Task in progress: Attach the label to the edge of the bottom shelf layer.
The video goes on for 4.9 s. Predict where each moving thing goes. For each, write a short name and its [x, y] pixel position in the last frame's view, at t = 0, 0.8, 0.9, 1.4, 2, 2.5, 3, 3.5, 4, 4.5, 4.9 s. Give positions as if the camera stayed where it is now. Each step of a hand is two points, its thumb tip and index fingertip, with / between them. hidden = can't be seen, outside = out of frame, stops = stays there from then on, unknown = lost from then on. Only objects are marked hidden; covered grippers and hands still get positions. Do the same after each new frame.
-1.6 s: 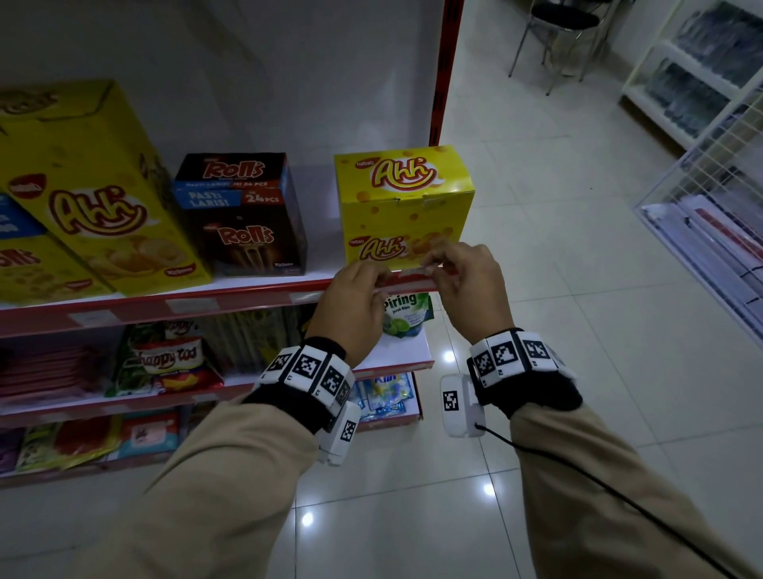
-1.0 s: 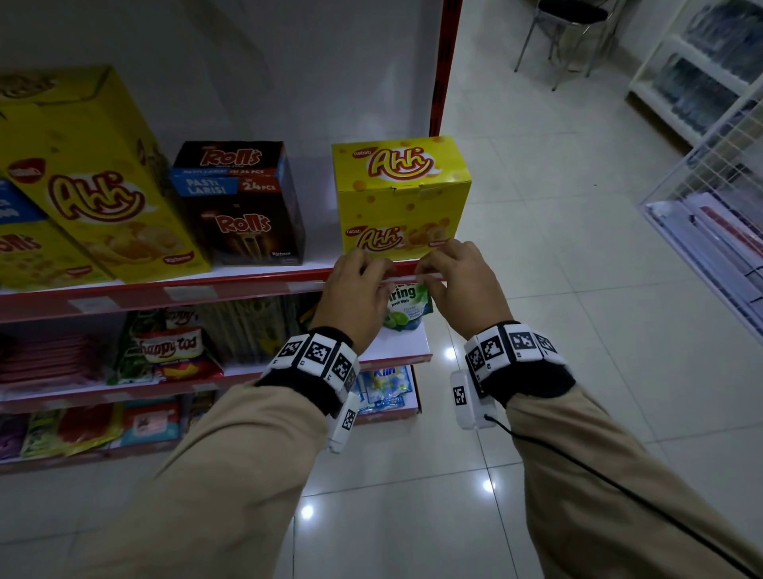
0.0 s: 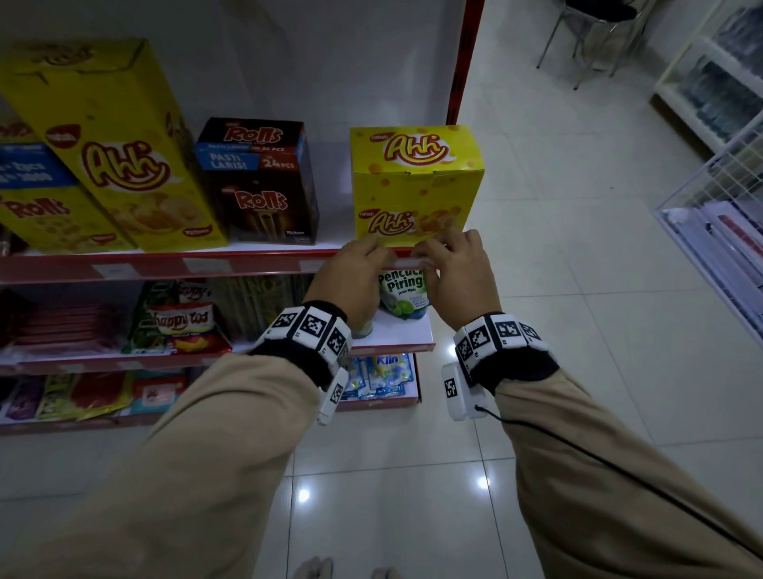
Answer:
small white price label: [314, 265] [314, 265] [314, 265] [306, 267] [300, 248] [290, 246] [289, 264] [294, 267] [294, 269] [282, 267] [313, 266]
left hand: [367, 276]/[386, 260] [265, 301]/[283, 262] [263, 299]/[282, 264] [267, 293]/[286, 265] [263, 257]/[269, 249] [241, 273]/[247, 266] [245, 269]/[255, 261] [230, 283]/[252, 264] [228, 288]/[251, 267] [207, 293]/[236, 255] [137, 307]/[168, 256]
right hand: [427, 263]/[418, 257] [344, 277]/[338, 260] [339, 276]/[332, 260] [319, 282]/[319, 271] [293, 252]/[291, 236] [293, 241]/[284, 238] [288, 266]/[287, 253] [297, 268]/[295, 262] [302, 276]/[298, 263] [294, 289]/[288, 260] [225, 299]/[224, 262]

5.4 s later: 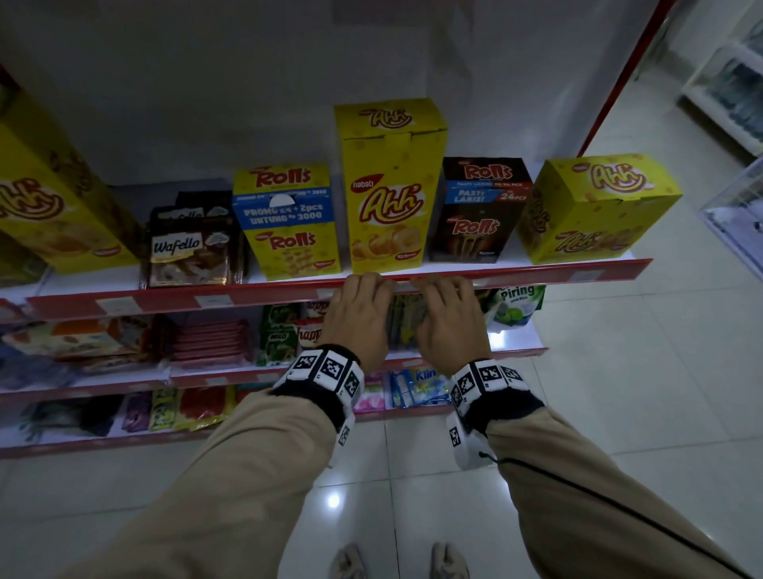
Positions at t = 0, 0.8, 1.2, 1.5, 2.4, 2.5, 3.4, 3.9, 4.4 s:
left hand: [375, 325]/[387, 285] [382, 335]/[387, 290] [380, 306]/[383, 280] [391, 289]/[386, 279] [371, 299]/[375, 281] [371, 300]/[373, 285] [373, 301]/[371, 287] [362, 303]/[369, 285] [350, 319]/[368, 283]
right hand: [427, 326]/[419, 288] [423, 316]/[424, 293] [426, 278]/[422, 273] [411, 291]/[422, 270] [406, 284]/[399, 278] [408, 288]/[403, 280] [417, 294]/[414, 284] [424, 306]/[419, 285] [423, 316]/[409, 284]

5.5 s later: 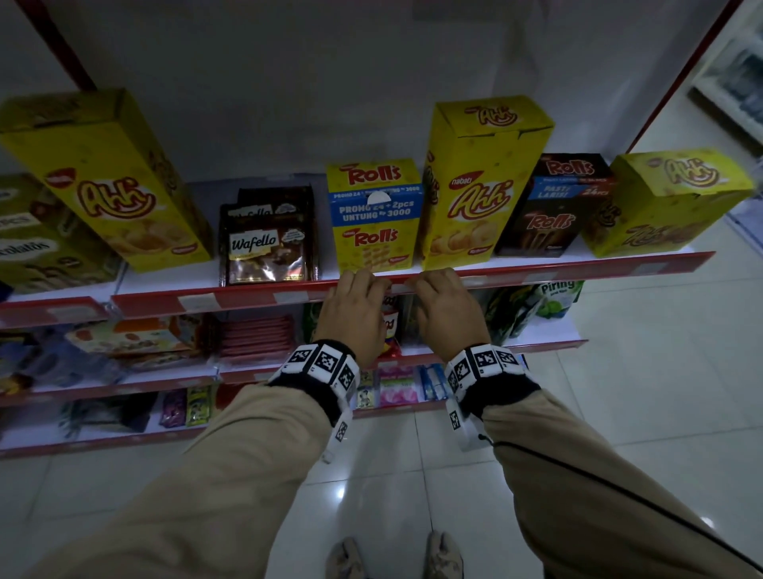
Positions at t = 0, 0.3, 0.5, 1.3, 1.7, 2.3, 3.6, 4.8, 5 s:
small white price label: [401, 288] [403, 289] [400, 290] [393, 281] [391, 285] [383, 286] [381, 291] stops
left hand: [377, 314]/[384, 283] [384, 321]/[388, 286] [379, 317]/[382, 286] [376, 282]/[372, 282] [374, 284]/[371, 285] [365, 297]/[367, 282] [344, 307]/[359, 288] [257, 346]/[264, 290] [259, 346]/[267, 292]
right hand: [423, 307]/[413, 286] [420, 308]/[415, 290] [414, 296]/[414, 288] [397, 285]/[400, 285] [402, 281]/[400, 267] [400, 285]/[393, 279] [405, 304]/[404, 287] [302, 321]/[297, 290] [304, 324]/[296, 297]

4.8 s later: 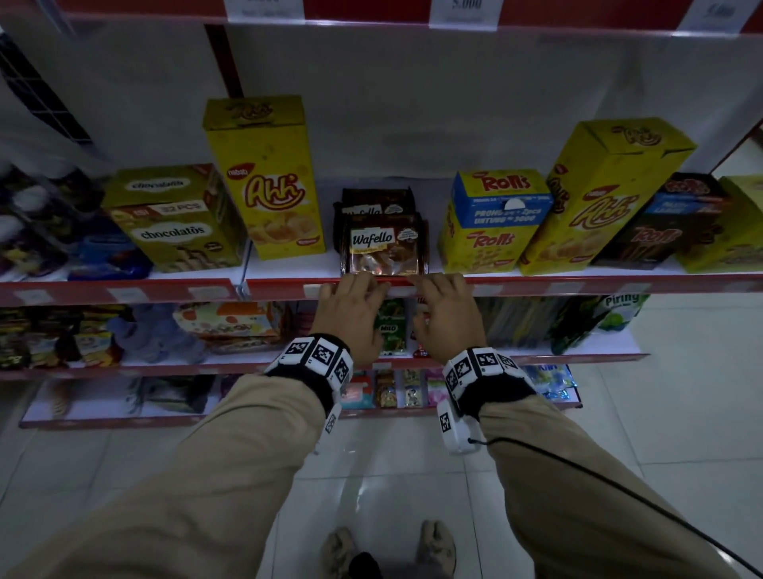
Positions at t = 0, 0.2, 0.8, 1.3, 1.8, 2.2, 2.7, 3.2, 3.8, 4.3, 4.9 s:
small white price label: [402, 290] [402, 290] [400, 292] [406, 274] [397, 285] [398, 278] [393, 288] stops
left hand: [377, 333]/[384, 283] [378, 334]/[386, 284] [381, 331]/[383, 290] [379, 297]/[375, 277] [377, 288]/[373, 288] [366, 292]/[369, 287] [374, 297]/[374, 282] [369, 304]/[371, 287] [364, 301]/[370, 282] [320, 310]/[329, 290] [286, 322]/[299, 286]
right hand: [420, 313]/[414, 285] [421, 316]/[413, 291] [414, 306]/[417, 288] [418, 279]/[416, 268] [401, 287]/[402, 272] [418, 278]/[413, 273] [407, 292]/[406, 281] [413, 295]/[407, 288] [414, 294]/[408, 285] [372, 302]/[365, 287] [336, 314]/[328, 290]

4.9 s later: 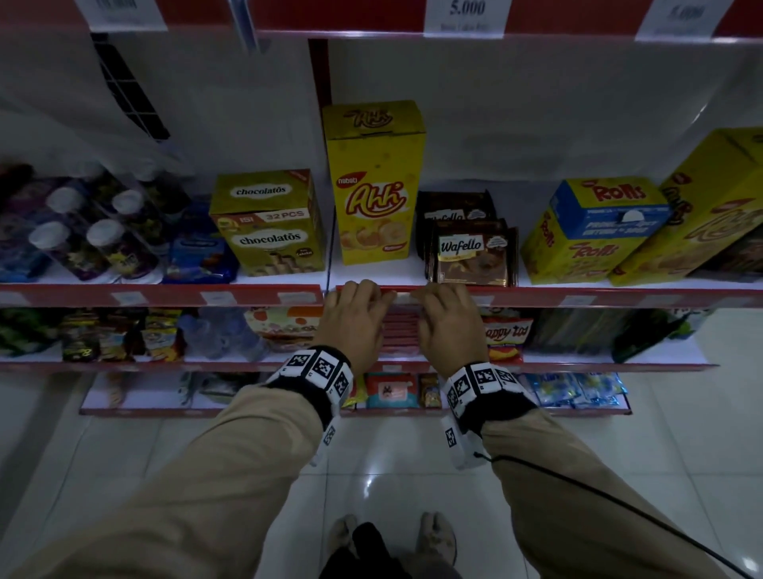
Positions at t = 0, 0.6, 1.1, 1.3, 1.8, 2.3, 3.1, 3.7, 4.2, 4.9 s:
small white price label: [402, 298] [402, 298] [392, 286] [390, 295] [384, 291] [384, 296] [378, 291] [384, 300] [383, 297] hidden
left hand: [377, 331]/[388, 293] [378, 321]/[384, 288] [378, 295]/[376, 292] [376, 294]/[376, 294] [373, 299]/[370, 298] [372, 294]/[368, 292] [371, 302]/[372, 284] [368, 297]/[368, 291] [353, 302]/[359, 298] [308, 314]/[316, 296]
right hand: [428, 323]/[418, 298] [424, 298]/[419, 295] [398, 292]/[405, 277] [397, 289]/[397, 285] [392, 286]/[390, 278] [395, 288]/[388, 279] [400, 292]/[393, 286] [403, 301]/[404, 296] [406, 301]/[405, 294] [380, 303]/[375, 294]

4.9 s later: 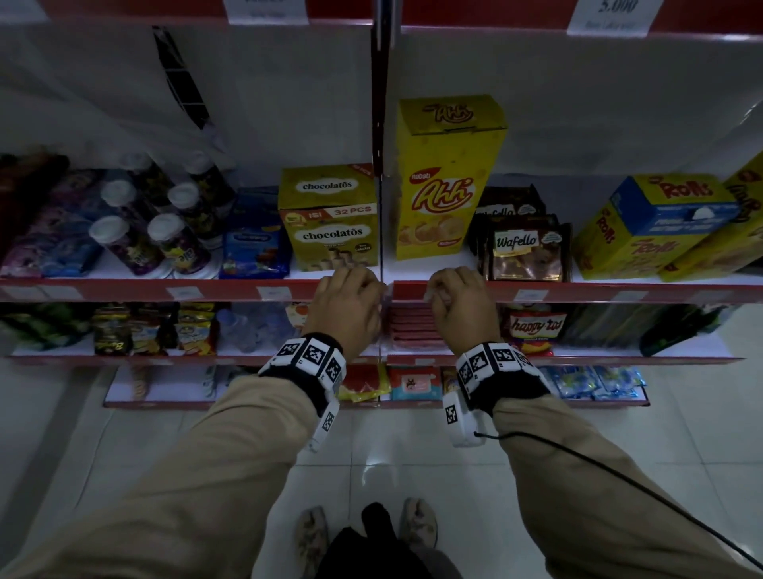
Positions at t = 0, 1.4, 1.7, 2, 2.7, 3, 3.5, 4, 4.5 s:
small white price label: hidden [339, 296] [339, 298] [352, 275] [332, 294] [335, 300] [330, 297] [335, 288] [337, 295]
left hand: [371, 310]/[376, 292] [306, 330]/[335, 287] [311, 324]/[331, 285] [328, 293]/[328, 272] [324, 290]/[322, 292] [325, 294]/[320, 297] [323, 296]/[318, 293] [325, 294]/[329, 282] [323, 293]/[325, 290]
right hand: [440, 299]/[434, 289] [360, 318]/[366, 298] [355, 304]/[360, 295] [358, 275]/[365, 268] [348, 291]/[353, 288] [350, 302]/[361, 297] [357, 291]/[350, 283] [355, 290]/[353, 282] [358, 294]/[362, 289]

